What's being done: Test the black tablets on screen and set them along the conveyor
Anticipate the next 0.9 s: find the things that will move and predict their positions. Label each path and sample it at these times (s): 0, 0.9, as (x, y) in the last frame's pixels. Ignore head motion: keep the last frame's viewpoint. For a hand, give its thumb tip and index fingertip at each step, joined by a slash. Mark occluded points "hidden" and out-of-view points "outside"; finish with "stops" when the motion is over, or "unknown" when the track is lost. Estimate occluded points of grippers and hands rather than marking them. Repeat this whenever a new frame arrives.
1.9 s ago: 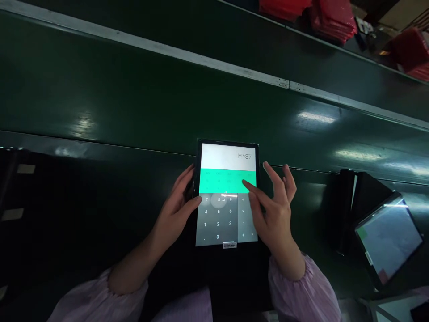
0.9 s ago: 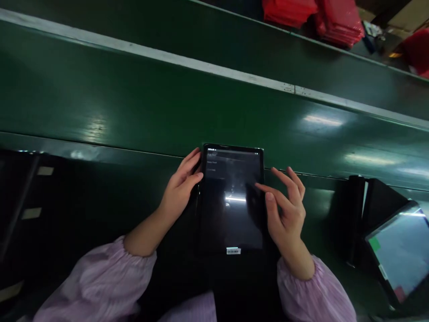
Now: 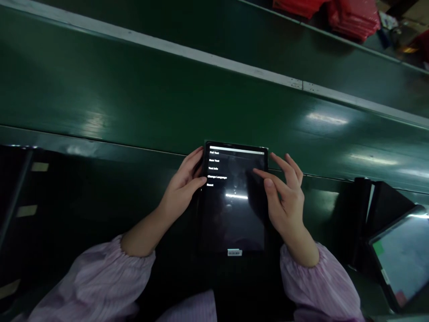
left hand: (205, 176)/(207, 148) (215, 181)/(208, 147)

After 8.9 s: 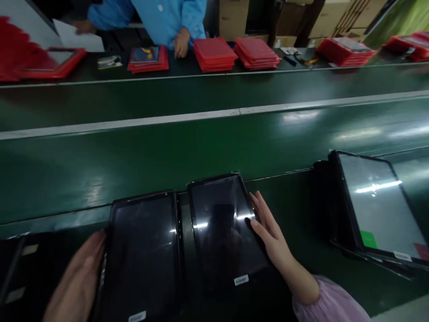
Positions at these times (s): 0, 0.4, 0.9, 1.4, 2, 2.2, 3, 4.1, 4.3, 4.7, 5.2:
black tablet: (227, 233) (227, 228) (224, 212) stops
black tablet: hidden (156, 256) (158, 243) stops
right hand: (251, 212)/(253, 185) (251, 213)/(251, 187) (247, 210)/(244, 207) (235, 220)/(233, 220) (225, 248)/(230, 256) (215, 250)/(218, 256) (240, 259)/(245, 276) (216, 281)/(225, 291) (216, 279)/(221, 288) (214, 275)/(218, 287) (214, 281)/(218, 292)

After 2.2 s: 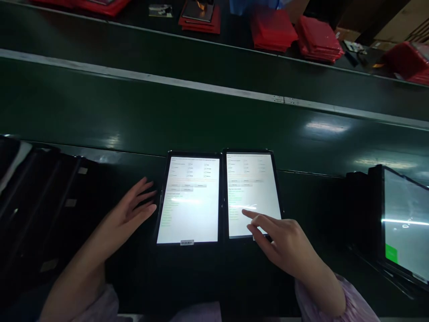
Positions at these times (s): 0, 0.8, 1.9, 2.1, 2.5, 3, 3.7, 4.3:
left hand: (157, 199)/(145, 178) (170, 209)/(143, 182) (174, 219)/(154, 191) (164, 222)/(156, 194) (161, 228)/(157, 197) (159, 227)/(157, 199) (161, 198)/(157, 182) (161, 183)/(160, 175)
right hand: (252, 220)/(246, 228) (272, 235)/(268, 251) (246, 246)/(246, 258) (245, 244)/(241, 254) (244, 241)/(240, 253) (244, 245)/(241, 256) (278, 203)/(268, 206) (273, 188)/(262, 190)

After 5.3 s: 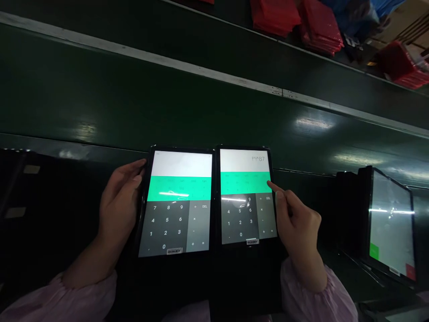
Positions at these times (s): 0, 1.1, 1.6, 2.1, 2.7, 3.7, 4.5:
left hand: (145, 173)/(142, 163) (140, 181)/(138, 162) (145, 198)/(145, 163) (150, 199)/(149, 163) (138, 194)/(139, 162) (156, 169)/(151, 143) (153, 167)/(151, 143)
right hand: (274, 193)/(260, 192) (191, 200)/(188, 196) (195, 198)/(189, 197) (197, 195)/(191, 193) (193, 196)/(188, 189) (261, 171)/(248, 174) (237, 182)/(237, 197)

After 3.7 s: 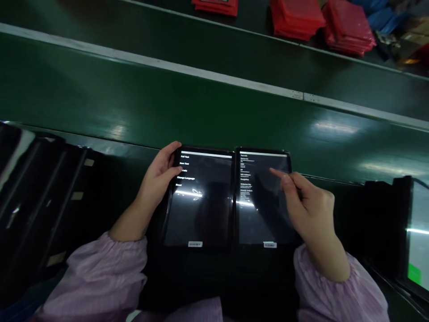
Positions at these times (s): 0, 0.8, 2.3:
right hand: (283, 175)/(268, 177) (259, 184)/(256, 199) (282, 168)/(273, 180)

